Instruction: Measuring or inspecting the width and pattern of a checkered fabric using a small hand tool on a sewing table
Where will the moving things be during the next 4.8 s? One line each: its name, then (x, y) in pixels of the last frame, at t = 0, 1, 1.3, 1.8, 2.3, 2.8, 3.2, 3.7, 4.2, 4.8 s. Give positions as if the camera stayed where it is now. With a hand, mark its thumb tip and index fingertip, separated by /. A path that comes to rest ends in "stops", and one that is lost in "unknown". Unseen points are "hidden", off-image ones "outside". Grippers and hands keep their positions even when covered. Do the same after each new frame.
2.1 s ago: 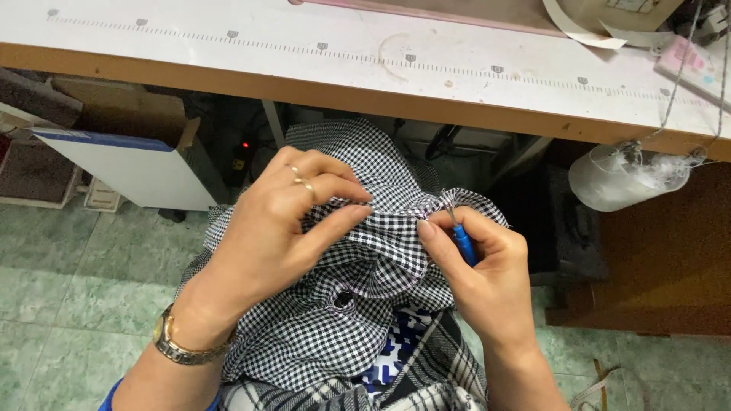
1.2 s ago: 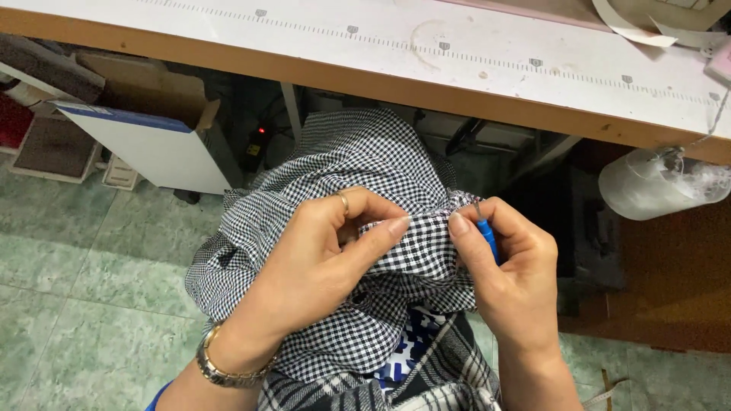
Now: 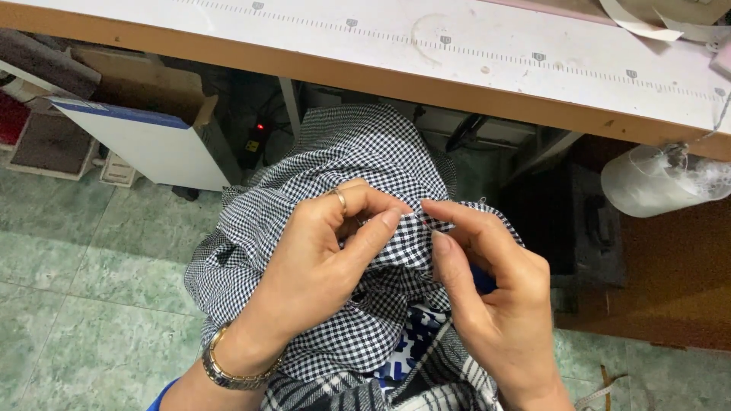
blue-handled seam ripper: (477, 273) (470, 273) (469, 274) (470, 274) (464, 273) (459, 271) (466, 273) (476, 276) (486, 279) (481, 279)
left hand: (398, 213)/(408, 222) (405, 219)/(412, 221) (403, 218)/(410, 221) (400, 218)/(409, 225) (400, 221)/(410, 225) (402, 221)/(411, 225) (411, 225)/(415, 225) (409, 224)/(417, 220) stops
right hand: (439, 241)/(428, 208) (432, 246)/(428, 208) (432, 245)/(428, 207) (433, 243)/(427, 209) (429, 242)/(424, 212) (427, 240)/(424, 214) (427, 217)/(413, 217) (465, 215)/(443, 196) (451, 239)/(444, 216) (474, 227)/(455, 196)

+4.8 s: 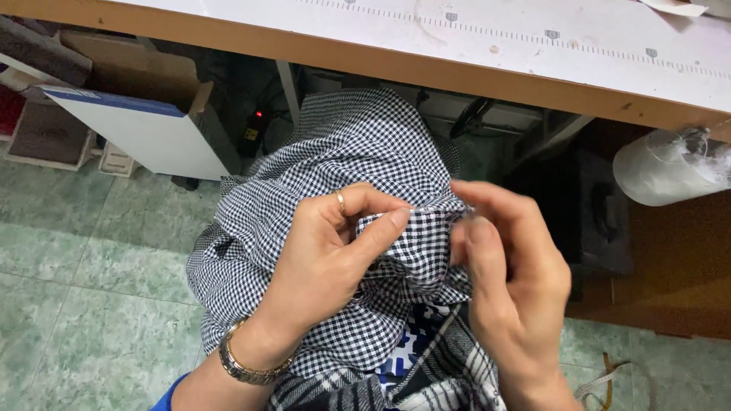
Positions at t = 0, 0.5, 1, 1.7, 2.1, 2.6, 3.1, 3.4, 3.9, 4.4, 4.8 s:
blue-handled seam ripper: (488, 277) (484, 277) (480, 277) (473, 275) (483, 279) (483, 280) (486, 281) (485, 280) (481, 279) (474, 276) (482, 281)
right hand: (481, 221)/(460, 187) (442, 238)/(431, 205) (439, 239)/(428, 206) (434, 239)/(426, 211) (440, 238)/(428, 209) (439, 240)/(427, 207) (441, 243)/(426, 209) (440, 242)/(427, 212) (436, 241)/(423, 211) (436, 236)/(425, 212) (439, 242)/(427, 212)

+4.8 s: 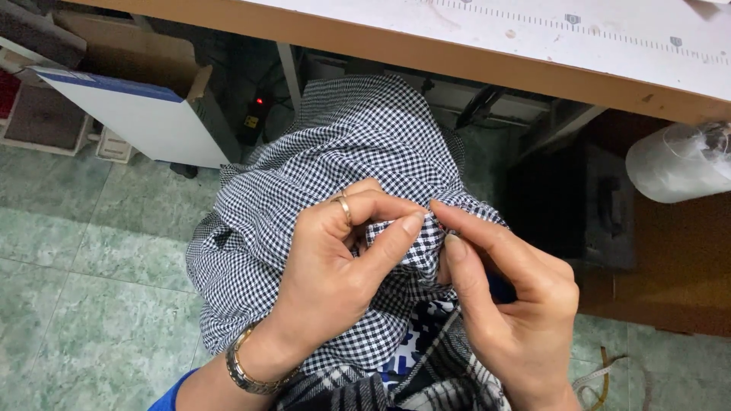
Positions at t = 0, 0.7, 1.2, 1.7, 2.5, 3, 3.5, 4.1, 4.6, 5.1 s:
blue-handled seam ripper: (497, 283) (483, 281) (482, 281) (484, 281) (488, 282) (486, 280) (490, 287) (486, 284) (480, 284) (479, 282)

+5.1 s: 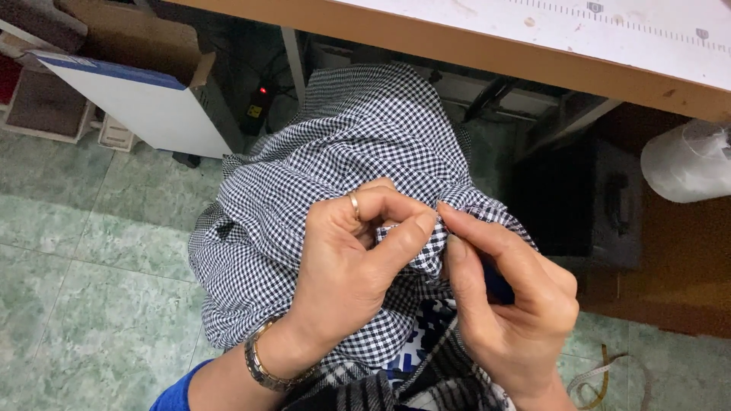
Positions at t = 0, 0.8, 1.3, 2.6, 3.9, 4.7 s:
blue-handled seam ripper: (495, 283) (526, 259) (587, 230) (522, 286) (516, 284) (515, 245)
left hand: (430, 218)/(431, 230) (447, 227)/(453, 227) (434, 219)/(442, 216) (430, 223)/(446, 212) (433, 223)/(449, 214) (440, 226)/(454, 218)
right hand: (456, 238)/(450, 215) (470, 236)/(486, 225) (553, 201)/(551, 211) (476, 243)/(464, 211) (475, 237)/(464, 212) (464, 218)/(472, 223)

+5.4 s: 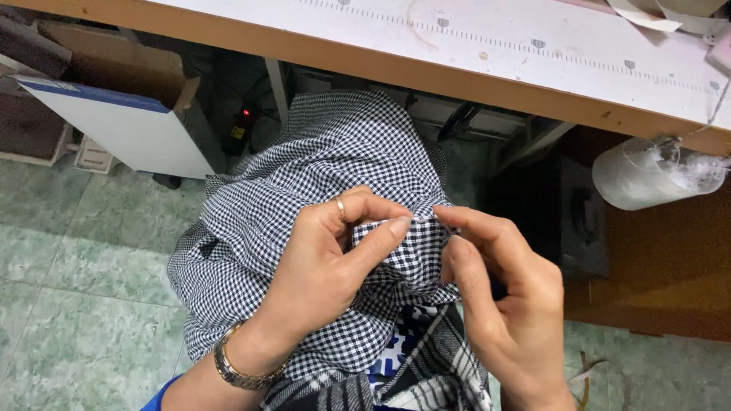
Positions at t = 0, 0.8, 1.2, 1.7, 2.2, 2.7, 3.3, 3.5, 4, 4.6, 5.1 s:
blue-handled seam ripper: (481, 241) (494, 239) (480, 286) (478, 284) (465, 281) (470, 284) (477, 287) (476, 287) (468, 283) (446, 249) (431, 226)
left hand: (405, 223)/(413, 221) (404, 222)/(411, 223) (403, 221)/(413, 220) (403, 223)/(411, 223) (403, 224)/(408, 222) (402, 226)/(409, 223) (403, 224)/(409, 222) (405, 225)/(411, 223) (408, 230)/(414, 228) (409, 232)/(416, 228) (413, 239)/(419, 224)
right hand: (457, 244)/(440, 215) (477, 223)/(468, 210) (441, 248)/(432, 213) (440, 246)/(429, 215) (433, 243)/(424, 215) (434, 242)/(418, 218) (437, 247)/(424, 217) (437, 244)/(424, 217) (435, 247)/(429, 217) (439, 240)/(424, 225) (442, 227)/(424, 241)

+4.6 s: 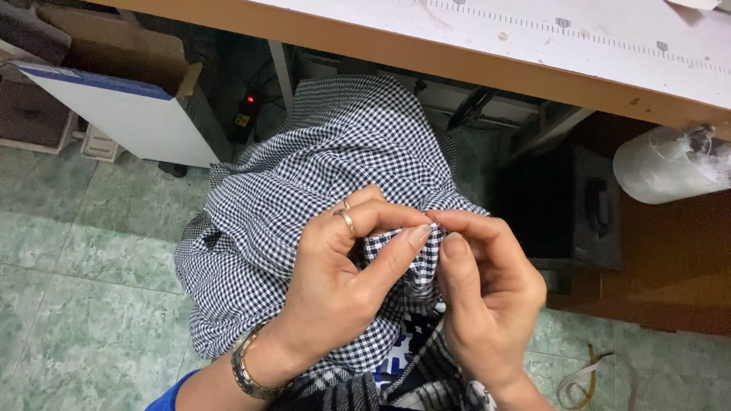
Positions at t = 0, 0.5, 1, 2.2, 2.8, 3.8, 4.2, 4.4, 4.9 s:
blue-handled seam ripper: (461, 249) (444, 223) (501, 222) (502, 293) (499, 291) (497, 291) (498, 291) (497, 292) hidden
right hand: (454, 240)/(437, 222) (456, 224)/(437, 239) (517, 199)/(478, 215) (457, 251)/(444, 218) (456, 249)/(443, 216) (453, 249)/(443, 213) (453, 249)/(443, 214) (453, 247)/(440, 215) (455, 237)/(433, 219)

